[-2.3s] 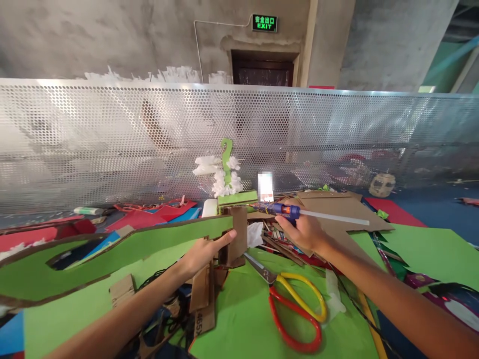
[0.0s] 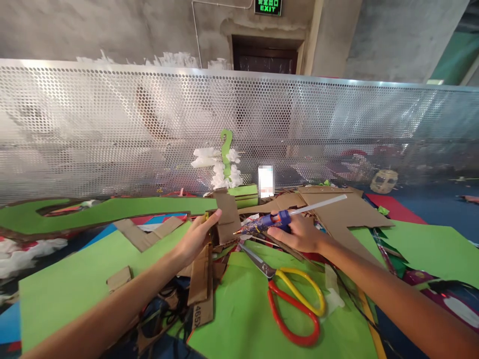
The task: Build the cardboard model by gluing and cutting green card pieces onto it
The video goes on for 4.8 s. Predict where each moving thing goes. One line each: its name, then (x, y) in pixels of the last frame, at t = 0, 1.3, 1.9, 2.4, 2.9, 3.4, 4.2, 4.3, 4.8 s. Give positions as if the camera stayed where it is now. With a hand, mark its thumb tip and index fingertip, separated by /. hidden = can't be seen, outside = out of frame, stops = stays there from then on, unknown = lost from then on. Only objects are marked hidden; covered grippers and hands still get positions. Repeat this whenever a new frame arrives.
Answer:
blue hot glue gun: (271, 221) (265, 230) (267, 228) (268, 223) (269, 223) (270, 224) (271, 221) (271, 221) (265, 233)
right hand: (267, 231)/(272, 237) (259, 239)/(274, 240) (261, 235)/(271, 237) (262, 231)/(274, 237) (262, 232)/(272, 237) (262, 234)/(275, 236) (266, 231)/(276, 235) (265, 231)/(276, 236) (258, 240)/(270, 241)

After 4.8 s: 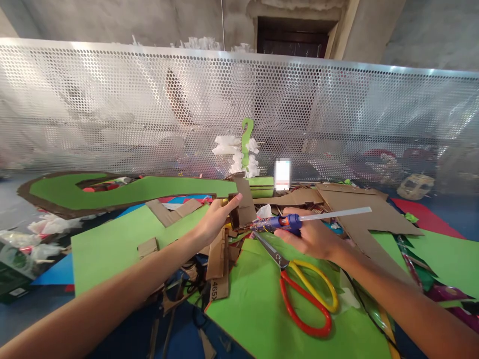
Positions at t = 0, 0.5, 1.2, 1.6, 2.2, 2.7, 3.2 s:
blue hot glue gun: (283, 224) (288, 217) (295, 207) (293, 211) (296, 207) (300, 203) (298, 201)
right hand: (276, 231)/(287, 233) (280, 225)/(293, 229) (288, 216)/(291, 225) (284, 221)/(293, 227) (288, 214)/(297, 222) (296, 209)/(289, 217) (295, 205)/(291, 218)

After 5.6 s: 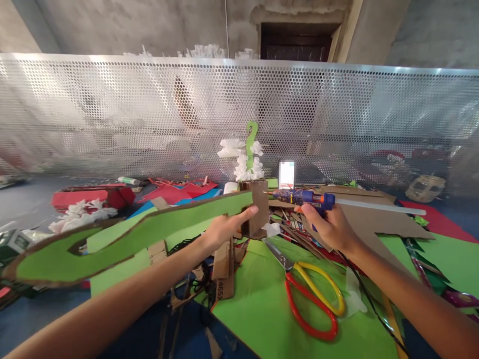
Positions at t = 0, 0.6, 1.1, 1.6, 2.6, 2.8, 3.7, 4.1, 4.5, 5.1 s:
cardboard model with long green hook: (254, 205) (250, 199) (247, 197) (247, 198) (242, 190) (242, 192) (251, 196) (257, 201) (255, 199) (242, 188)
blue hot glue gun: (309, 199) (289, 225) (295, 217) (290, 222) (298, 216) (303, 231) (310, 211) (313, 214) stops
white tissue scrap: (271, 229) (271, 229) (271, 229) (271, 229) (271, 229) (271, 229) (271, 229) (279, 229) (271, 240) (296, 319)
left hand: (256, 208)/(251, 210) (248, 195)/(250, 199) (245, 192)/(245, 201) (244, 192)/(244, 202) (231, 185)/(241, 188) (233, 187)/(242, 189) (237, 189)/(252, 190) (243, 194)/(257, 193) (240, 193)/(255, 194) (231, 185)/(243, 185)
right hand: (301, 206)/(299, 215) (282, 232)/(300, 235) (286, 224)/(301, 228) (281, 230)/(297, 233) (294, 229)/(300, 229) (306, 247)/(305, 245) (311, 222)/(320, 225) (286, 233)/(286, 212) (271, 247)/(264, 219) (300, 302)/(308, 308)

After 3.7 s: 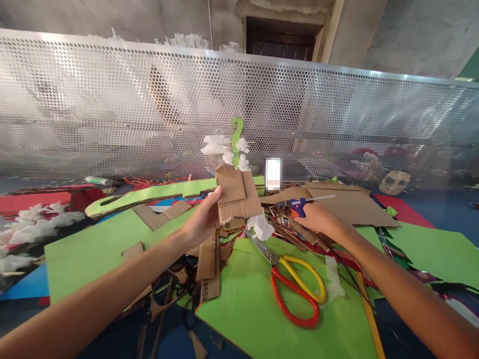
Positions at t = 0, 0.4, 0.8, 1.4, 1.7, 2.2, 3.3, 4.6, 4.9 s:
cardboard model with long green hook: (237, 193) (242, 198) (240, 197) (227, 186) (220, 183) (217, 186) (217, 190) (224, 195) (223, 194)
white tissue scrap: (260, 227) (264, 225) (254, 235) (275, 310) (288, 240) (277, 244) stops
plain brown cardboard strip: (206, 257) (206, 257) (206, 257) (206, 257) (206, 257) (206, 257) (213, 266) (235, 198) (234, 198)
left hand: (221, 187)/(238, 188) (228, 192)/(243, 191) (224, 191)/(241, 191) (215, 183)/(228, 182) (209, 178)/(220, 180) (213, 179)/(218, 186) (215, 184)/(220, 193) (230, 196)/(238, 193) (229, 196)/(238, 191)
right hand: (296, 218)/(305, 220) (272, 229)/(272, 209) (256, 244)/(249, 217) (284, 294)/(291, 299) (284, 218)/(284, 221) (212, 259)/(208, 248) (222, 268)/(212, 259) (235, 208)/(243, 196) (234, 207)/(241, 196)

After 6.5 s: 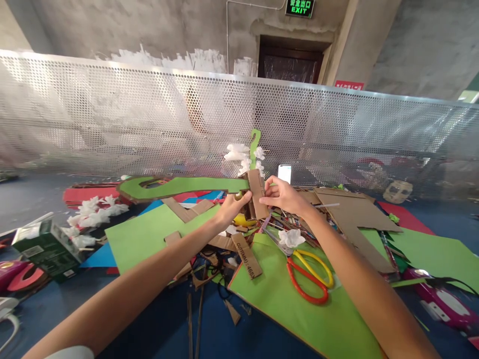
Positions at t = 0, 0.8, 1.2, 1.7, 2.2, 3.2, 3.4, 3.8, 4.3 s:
cardboard model with long green hook: (249, 192) (251, 197) (253, 190) (253, 191) (267, 186) (264, 187) (264, 188) (253, 194) (249, 195)
plain brown cardboard strip: (257, 193) (259, 199) (242, 190) (241, 191) (256, 185) (254, 189) (254, 190) (243, 196) (238, 197)
left hand: (252, 192)/(258, 192) (253, 199)/(257, 192) (241, 188)/(253, 188) (240, 197)/(248, 192) (242, 192)/(240, 196) (220, 198)/(221, 199) (221, 199)/(218, 199) (241, 203)/(235, 178) (235, 198)/(232, 179)
right hand: (258, 202)/(267, 191) (258, 193)/(268, 188) (262, 188)/(270, 185) (259, 190)/(269, 193) (272, 186)/(281, 187) (276, 189)/(280, 191) (275, 189)/(279, 191) (265, 195)/(272, 197) (259, 198)/(268, 200)

